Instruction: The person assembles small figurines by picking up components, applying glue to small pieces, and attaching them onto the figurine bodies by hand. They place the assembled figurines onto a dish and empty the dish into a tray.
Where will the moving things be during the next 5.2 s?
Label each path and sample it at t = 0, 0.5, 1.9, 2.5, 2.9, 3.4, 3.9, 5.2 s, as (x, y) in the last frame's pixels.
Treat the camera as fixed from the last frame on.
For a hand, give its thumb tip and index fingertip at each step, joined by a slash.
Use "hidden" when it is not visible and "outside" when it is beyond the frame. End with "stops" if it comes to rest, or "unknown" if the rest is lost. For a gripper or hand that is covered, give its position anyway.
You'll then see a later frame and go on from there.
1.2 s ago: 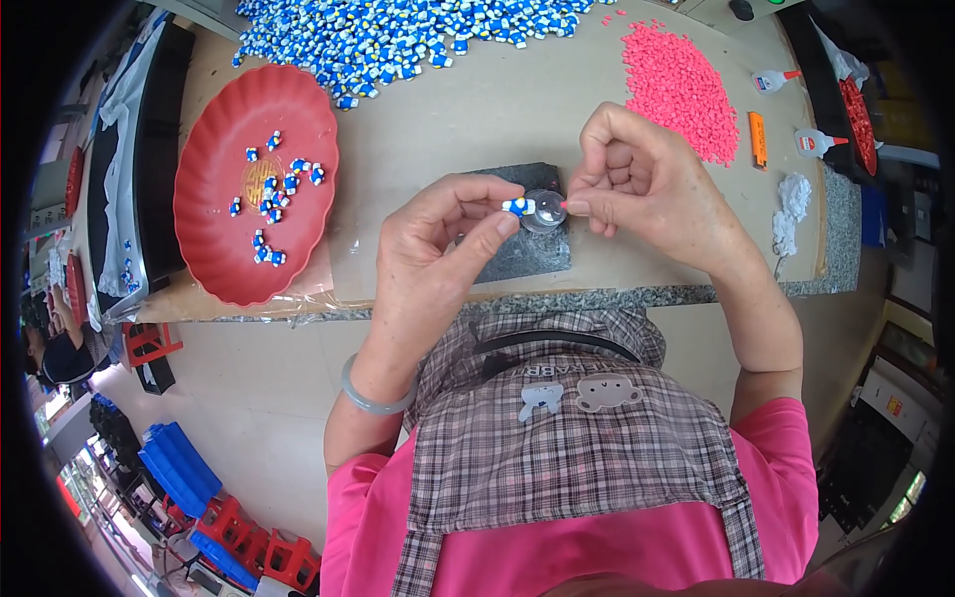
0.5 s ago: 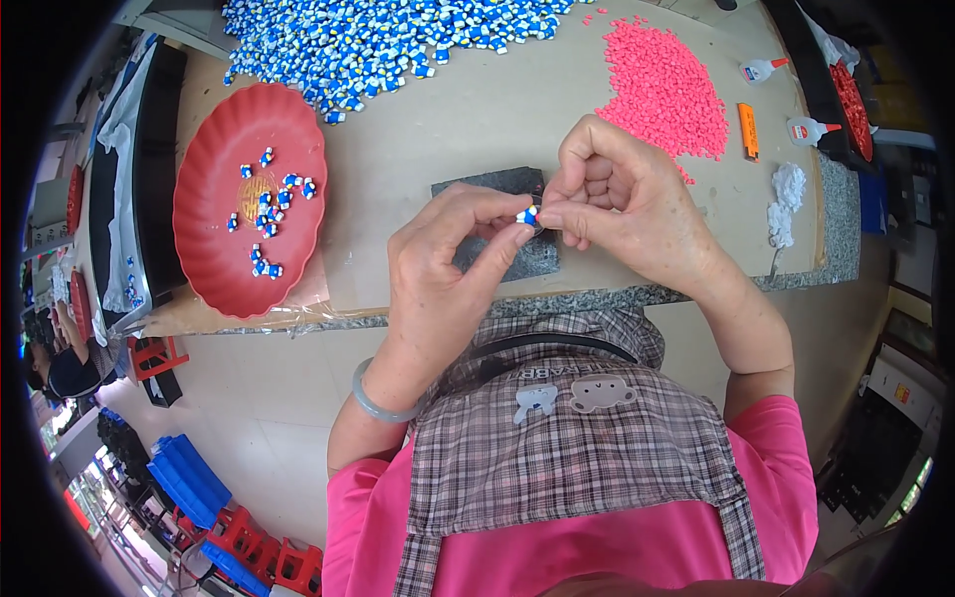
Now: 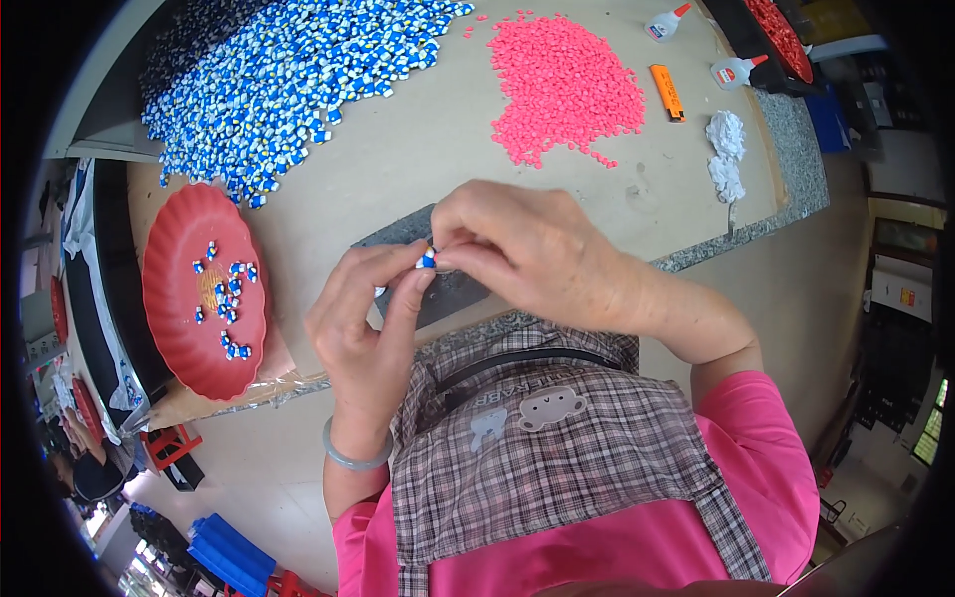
blue and white figurine: (427, 260) hidden hidden (296, 286) (338, 309) (345, 311) (374, 304) (283, 264)
blue and white figurine: hidden hidden hidden (320, 252) (368, 280) (381, 281) (416, 273) (282, 245)
small pink piece: hidden hidden (541, 194) (509, 217) (483, 237) (464, 241) (453, 259) hidden
left hand: (418, 268)/(408, 247) (327, 171)/(333, 153) (378, 98)/(370, 84) (328, 258)/(325, 238) (376, 286)/(373, 262) (377, 287)/(382, 258) (414, 286)/(412, 259) (259, 226)/(276, 206)
right hand: (454, 242)/(463, 220) (554, 166)/(551, 160) (556, 194)/(548, 185) (552, 207)/(547, 204) (490, 234)/(493, 217) (468, 240)/(483, 211) (456, 257)/(476, 224) (558, 163)/(558, 155)

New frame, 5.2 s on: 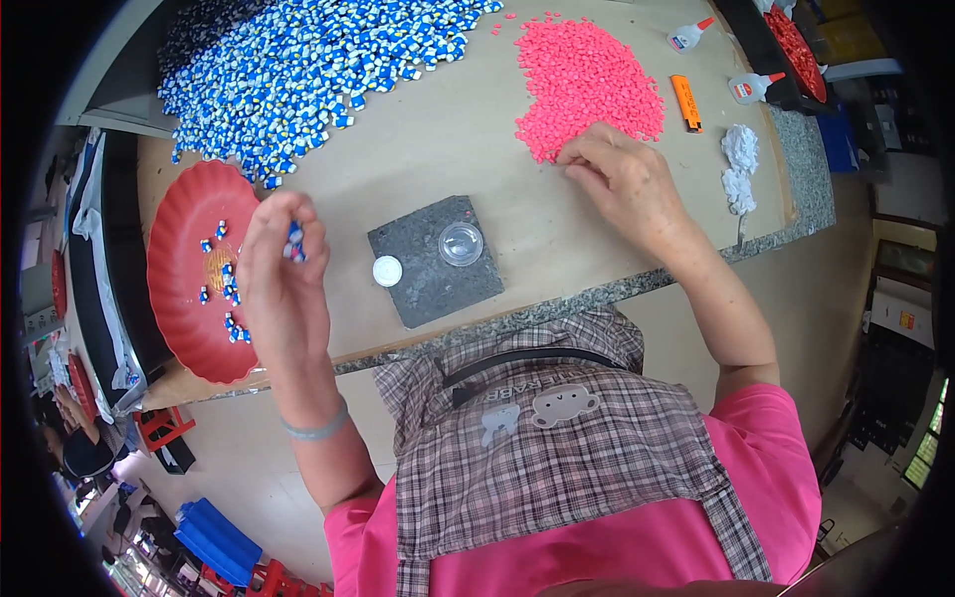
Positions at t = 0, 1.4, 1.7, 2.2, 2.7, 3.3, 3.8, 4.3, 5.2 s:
blue and white figurine: (294, 252) hidden hidden hidden (379, 297) (414, 298) (394, 307) hidden hidden
blue and white figurine: (294, 233) hidden hidden hidden (383, 275) (419, 277) (399, 279) hidden hidden
blue and white figurine: hidden hidden (376, 199) (392, 260) (419, 254) (454, 259) (434, 259) hidden hidden
small pink piece: hidden (518, 191) (513, 208) (481, 237) (476, 244) (463, 257) (445, 255) hidden hidden
left hand: (272, 212)/(290, 192) (366, 104)/(369, 115) (367, 195)/(384, 194) (374, 261)/(396, 242) (419, 268)/(416, 242) (459, 269)/(444, 247) (425, 264)/(414, 244) (318, 149)/(337, 144) (412, 78)/(402, 66)
right hand: (576, 165)/(577, 158) (530, 189)/(524, 189) (519, 206)/(516, 197) (485, 233)/(501, 207) (479, 241)/(494, 205) (470, 255)/(490, 217) (470, 249)/(487, 219) (560, 161)/(553, 155) (555, 155)/(547, 149)

